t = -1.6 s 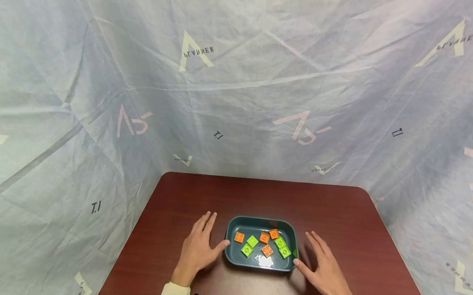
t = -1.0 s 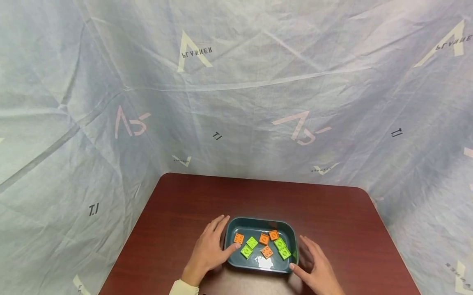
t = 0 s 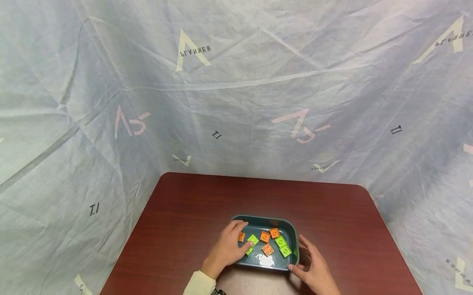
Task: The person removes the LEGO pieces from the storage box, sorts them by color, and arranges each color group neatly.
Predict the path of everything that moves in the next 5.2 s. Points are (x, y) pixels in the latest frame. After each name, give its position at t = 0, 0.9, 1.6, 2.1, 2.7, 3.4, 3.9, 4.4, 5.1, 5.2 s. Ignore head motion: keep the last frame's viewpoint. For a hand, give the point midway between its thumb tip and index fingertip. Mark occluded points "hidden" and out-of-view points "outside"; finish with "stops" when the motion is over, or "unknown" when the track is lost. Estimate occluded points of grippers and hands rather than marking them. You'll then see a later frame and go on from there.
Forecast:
lime green square LEGO brick: (253, 240) (253, 240) (254, 240) (255, 241) (255, 241) (254, 240) (250, 237) (242, 228) (227, 217) (226, 216)
left hand: (251, 234) (257, 237) (259, 241) (259, 242) (259, 241) (257, 241) (253, 238) (245, 229) (230, 218) (228, 217)

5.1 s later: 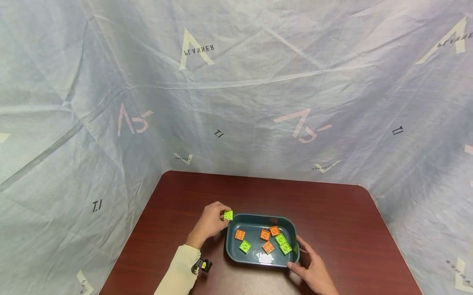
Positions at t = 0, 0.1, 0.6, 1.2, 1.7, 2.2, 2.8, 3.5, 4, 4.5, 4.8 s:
left hand: (231, 216) (229, 215) (226, 215) (224, 219) (224, 219) (224, 219) (222, 217) (228, 216) (243, 230) (252, 241) (253, 246)

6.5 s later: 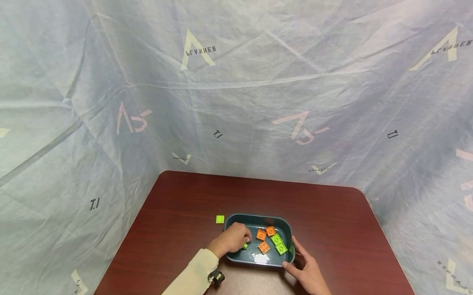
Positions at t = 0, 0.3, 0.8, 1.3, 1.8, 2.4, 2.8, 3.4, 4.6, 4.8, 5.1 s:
lime green square LEGO brick: (245, 245) (246, 241) (246, 241) (250, 241) (249, 235) (240, 226) (228, 217) (215, 214) (211, 219) stops
left hand: (252, 242) (251, 246) (249, 246) (255, 245) (253, 238) (241, 226) (229, 219) (215, 214) (210, 219) stops

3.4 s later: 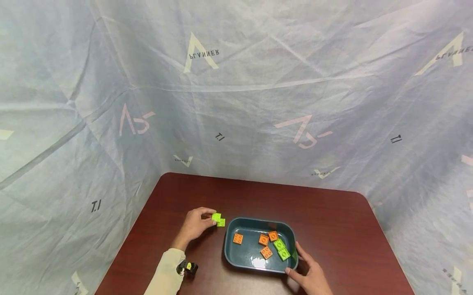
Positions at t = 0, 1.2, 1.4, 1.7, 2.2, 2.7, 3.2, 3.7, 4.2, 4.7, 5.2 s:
left hand: (216, 217) (211, 222) (211, 222) (211, 222) (211, 222) (214, 218) (224, 218) (237, 223) (246, 232) (245, 232) (247, 237)

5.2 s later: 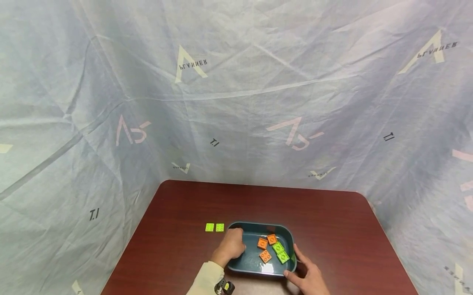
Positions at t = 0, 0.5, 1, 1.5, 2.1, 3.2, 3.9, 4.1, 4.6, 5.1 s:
orange square LEGO brick: (243, 241) (246, 239) (249, 238) (250, 239) (253, 238) (247, 231) (231, 224) (226, 224) (219, 227) (218, 233)
left hand: (245, 241) (249, 240) (253, 240) (252, 241) (255, 240) (248, 234) (231, 226) (226, 224) (220, 228) (218, 234)

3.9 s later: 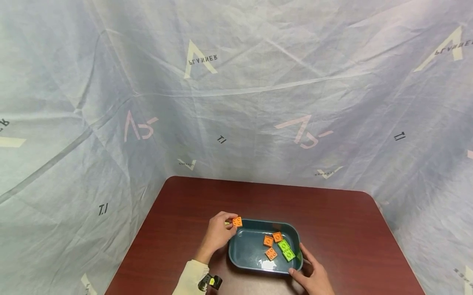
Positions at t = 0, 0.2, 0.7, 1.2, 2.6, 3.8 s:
orange square LEGO brick: (237, 222) (232, 221) (226, 224) (224, 230) (224, 236) (225, 236)
left hand: (238, 223) (233, 222) (227, 225) (224, 232) (224, 236) (227, 227)

